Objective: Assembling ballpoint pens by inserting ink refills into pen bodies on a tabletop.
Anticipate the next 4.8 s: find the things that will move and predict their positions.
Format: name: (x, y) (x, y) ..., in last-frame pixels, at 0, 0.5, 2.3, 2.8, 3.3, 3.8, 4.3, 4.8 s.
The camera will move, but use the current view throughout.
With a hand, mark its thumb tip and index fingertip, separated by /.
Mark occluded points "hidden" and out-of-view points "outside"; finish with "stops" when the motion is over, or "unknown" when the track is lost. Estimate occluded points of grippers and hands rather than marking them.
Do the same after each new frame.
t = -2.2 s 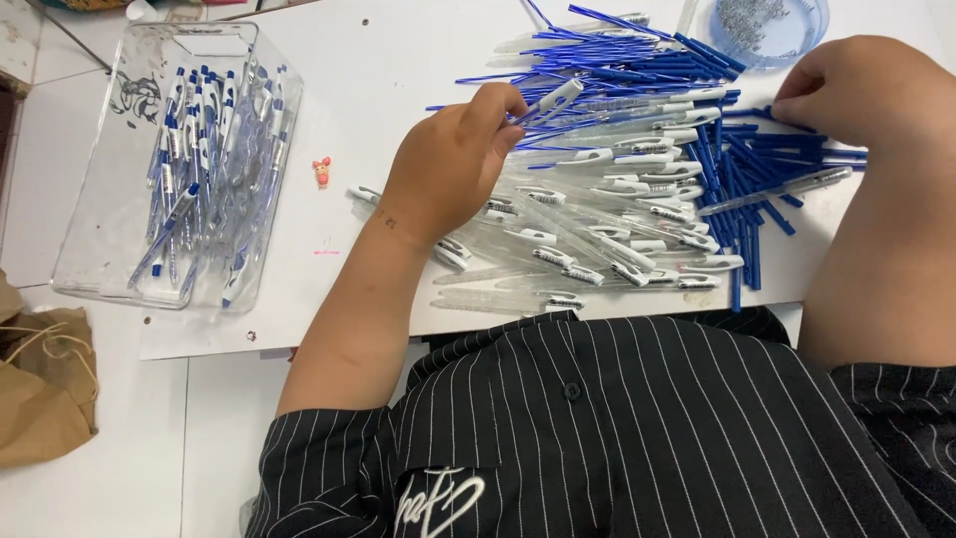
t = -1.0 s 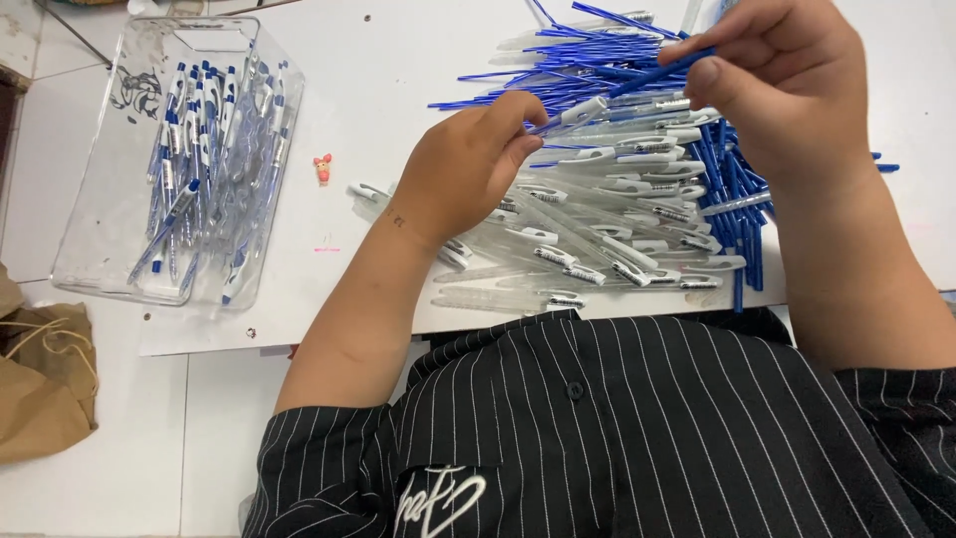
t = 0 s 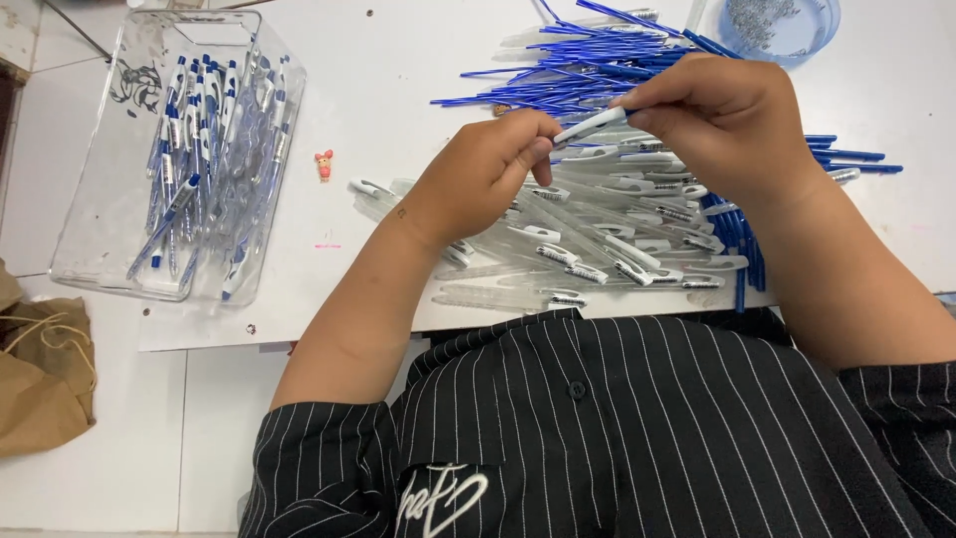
clear pen barrel with white clip: hidden hidden (588, 152) (582, 134) (572, 126) stops
left hand: (544, 143)/(558, 153) (548, 148)/(555, 160) (549, 160)/(557, 149) (541, 139)/(548, 132) (532, 136)/(539, 127) (532, 138)/(539, 130) stops
right hand: (632, 113)/(625, 103) (635, 107)/(628, 123) unknown

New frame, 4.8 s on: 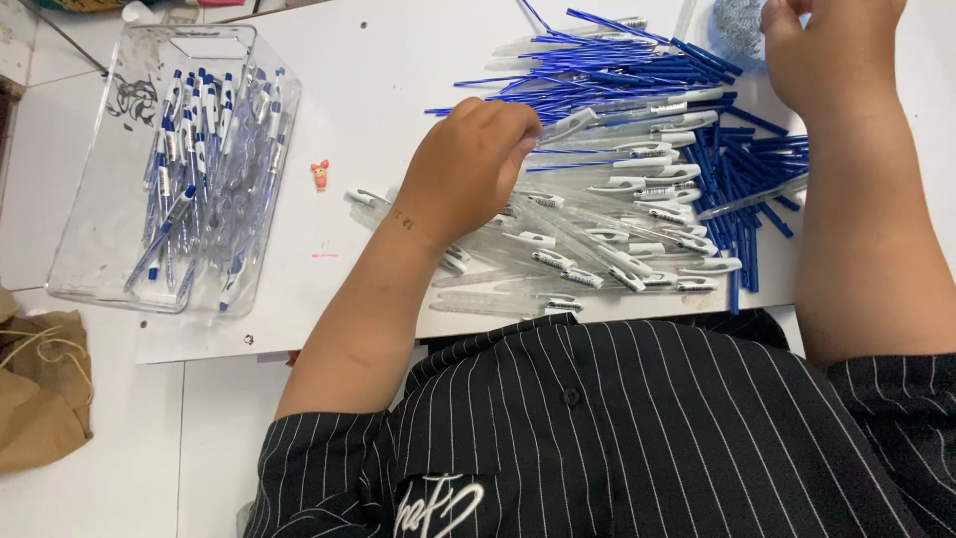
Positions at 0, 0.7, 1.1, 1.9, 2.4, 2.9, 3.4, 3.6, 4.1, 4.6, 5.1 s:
clear pen barrel with white clip: (563, 126) (566, 132) (568, 132) (580, 143) (550, 90) (560, 106) (565, 110) (569, 112) (574, 117) (566, 108) (571, 117)
thin blue ink refill: hidden hidden hidden hidden hidden hidden (635, 29) (681, 42) (673, 56) (544, 126) (549, 132)
left hand: (527, 141)/(533, 140) (530, 146)/(535, 142) (532, 146)/(536, 144) (541, 153)/(547, 149) (524, 122)/(524, 110) (534, 133)/(531, 123) (534, 140)/(533, 130) (536, 143)/(538, 132) stops
right hand: outside/(782, 7) outside/(785, 17) (795, 3)/(777, 13) (609, 142)/(615, 142) (642, 74)/(639, 57) (631, 75)/(629, 70) (662, 37)/(657, 53) (711, 16)/(691, 17) (618, 95)/(617, 84) (719, 86)/(735, 91) (712, 126)/(730, 129)

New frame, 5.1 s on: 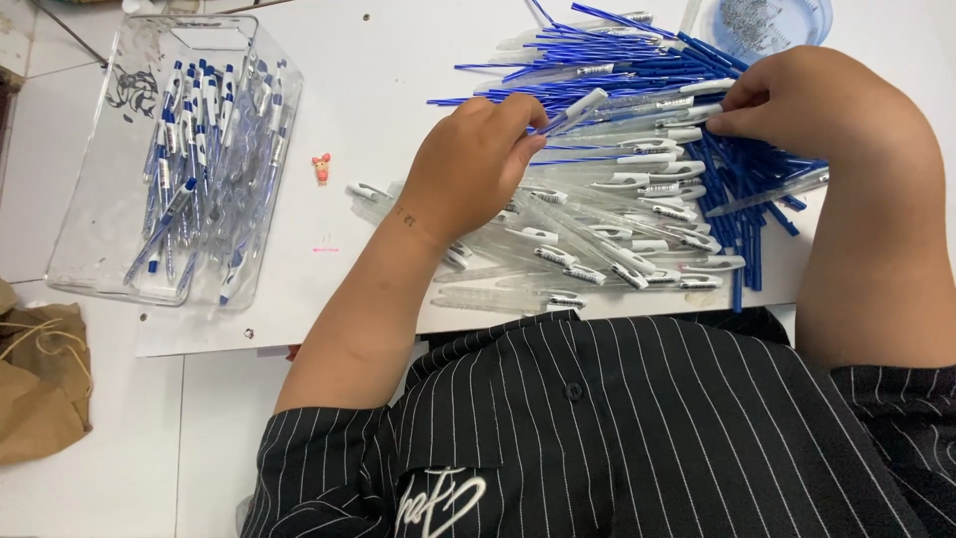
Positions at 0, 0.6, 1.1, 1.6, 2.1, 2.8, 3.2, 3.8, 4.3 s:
clear pen barrel with white clip: (572, 112) (579, 113) (582, 116) (583, 118) (580, 114) (579, 119) (580, 120) (586, 131) (336, 27)
dark blue pen plunger tube: (720, 131) (722, 53) (659, 71) (660, 72) (637, 84) (621, 101) hidden hidden hidden
left hand: (536, 141)/(537, 132) (540, 141)/(543, 133) (537, 138)/(551, 129) (536, 138)/(550, 128) (534, 131)/(555, 136) (538, 134)/(556, 143) (538, 132)/(553, 145) (545, 143)/(552, 158) (324, 51)/(329, 27)
right hand: (714, 122)/(732, 125) (734, 43)/(711, 17) (671, 66)/(680, 48) (672, 64)/(681, 51) (650, 73)/(639, 69) (627, 96)/(613, 105) (622, 97)/(609, 112) (633, 95)/(642, 139) (731, 15)/(725, 39)

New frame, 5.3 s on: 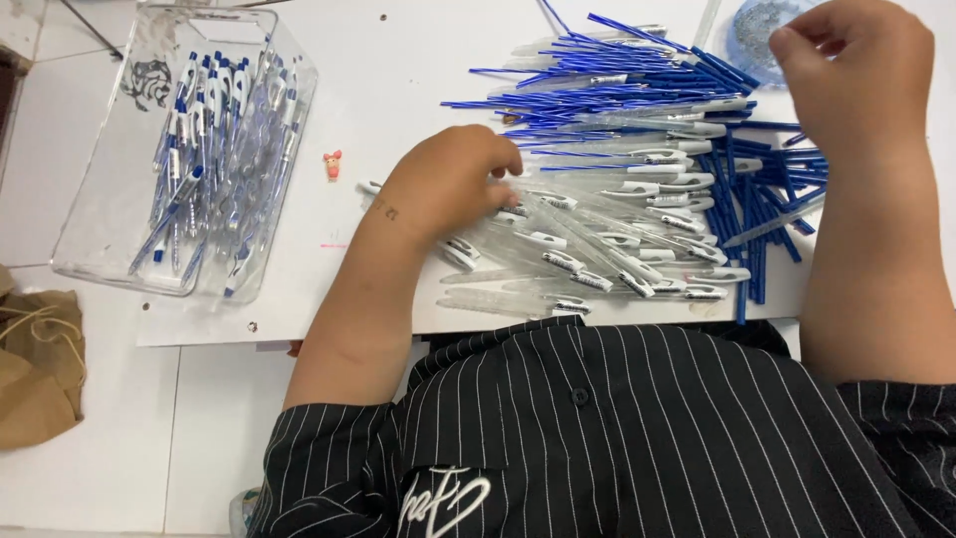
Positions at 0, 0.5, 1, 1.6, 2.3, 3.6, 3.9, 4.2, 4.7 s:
clear pen barrel with white clip: (535, 197) (529, 172) (560, 131) (579, 125) (586, 132) (563, 107) (571, 111) (574, 114) (562, 106)
thin blue ink refill: hidden hidden hidden hidden hidden (640, 33) (705, 48) (696, 51) (540, 119)
left hand: (516, 192)/(516, 176) (501, 166)/(505, 177) (526, 146)/(525, 142) (534, 139)/(532, 133) (545, 145)/(543, 143) (525, 125)/(525, 127) (531, 132)/(533, 133) (533, 134)/(536, 133) (525, 127)/(525, 127)
right hand: (781, 28)/(784, 35) (794, 36)/(804, 33) (782, 7)/(764, 11) (639, 118)/(631, 114) (637, 109)/(626, 100) (675, 57)/(655, 45) (688, 54)/(696, 45) (672, 64)/(685, 49) (736, 74)/(732, 68)

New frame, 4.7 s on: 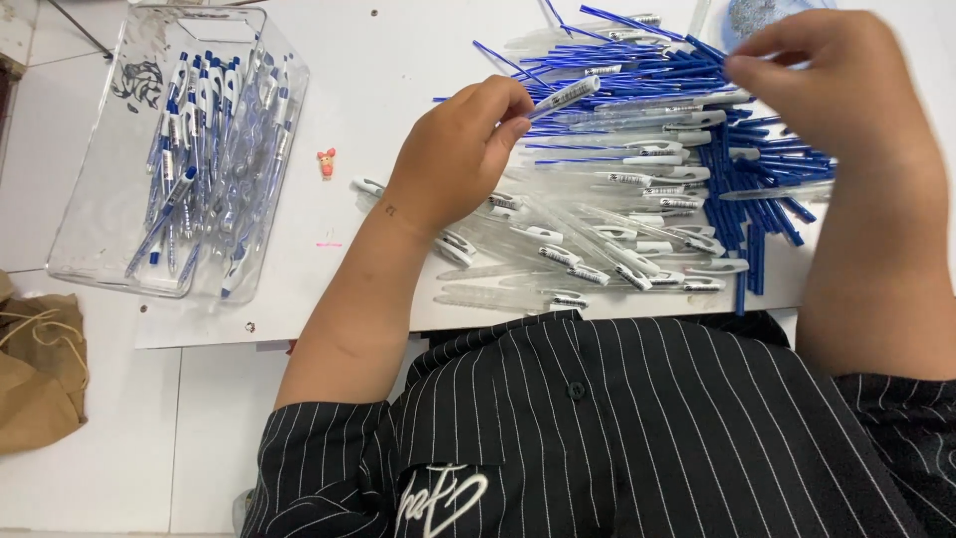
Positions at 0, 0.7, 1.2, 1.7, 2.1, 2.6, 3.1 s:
clear pen barrel with white clip: (557, 99) (555, 108) (580, 111) (580, 111) (580, 111) (588, 122) (591, 117)
dark blue pen plunger tube: hidden (773, 88) (677, 94) (650, 86) (630, 99) (634, 104) (637, 110)
left hand: (519, 121)/(520, 120) (517, 126)/(517, 126) (533, 132)/(538, 131) (535, 133)/(541, 129) (535, 130)/(535, 130) (552, 140)/(549, 138) (551, 134)/(546, 135)
right hand: (734, 62)/(729, 56) (779, 101)/(782, 89) (694, 83)/(702, 59) (655, 89)/(667, 72) (644, 96)/(645, 87) (632, 99)/(630, 152) (640, 82)/(622, 128)

